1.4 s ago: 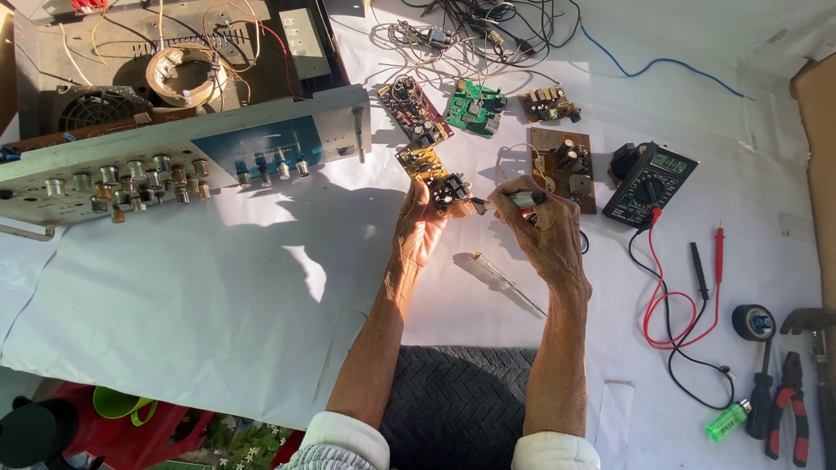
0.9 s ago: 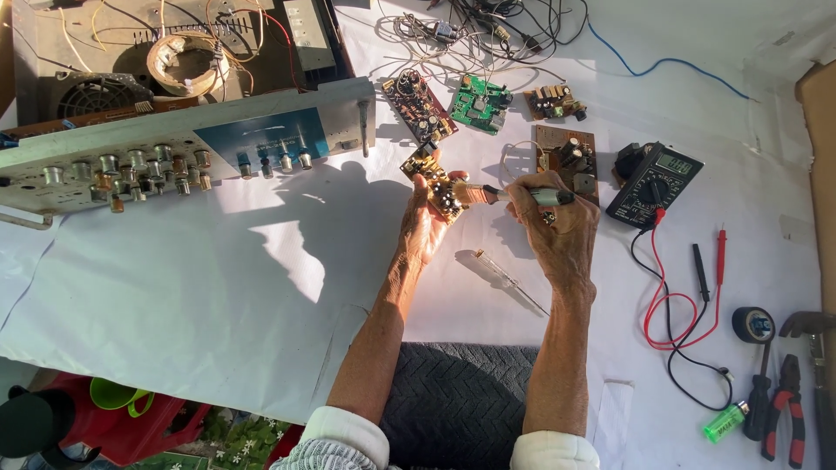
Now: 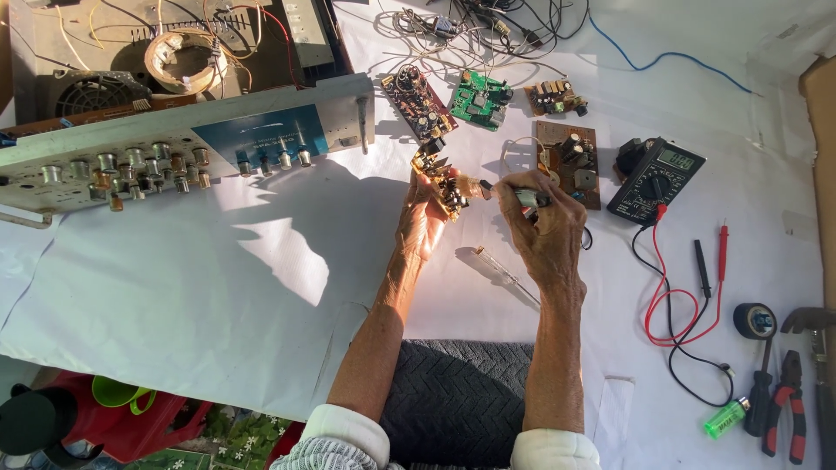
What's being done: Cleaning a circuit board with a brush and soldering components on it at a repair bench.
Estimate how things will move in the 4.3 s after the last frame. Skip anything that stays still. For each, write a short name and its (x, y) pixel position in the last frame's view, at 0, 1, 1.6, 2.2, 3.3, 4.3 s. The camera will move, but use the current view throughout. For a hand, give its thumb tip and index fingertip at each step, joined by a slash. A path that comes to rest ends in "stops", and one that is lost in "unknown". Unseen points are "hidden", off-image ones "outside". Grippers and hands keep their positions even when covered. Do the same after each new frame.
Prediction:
small paintbrush: (504, 193) (503, 195) (491, 200) (475, 202) (513, 190) (601, 178)
left hand: (422, 176)/(429, 157) (409, 176)/(430, 162) (408, 174)/(435, 165) (402, 171)/(434, 164) (407, 174)/(426, 155) (453, 190)/(441, 161)
right hand: (501, 186)/(497, 192) (499, 187)/(494, 189) (490, 202)/(485, 199) (472, 202)/(467, 200) (515, 180)/(511, 184) (614, 168)/(600, 176)

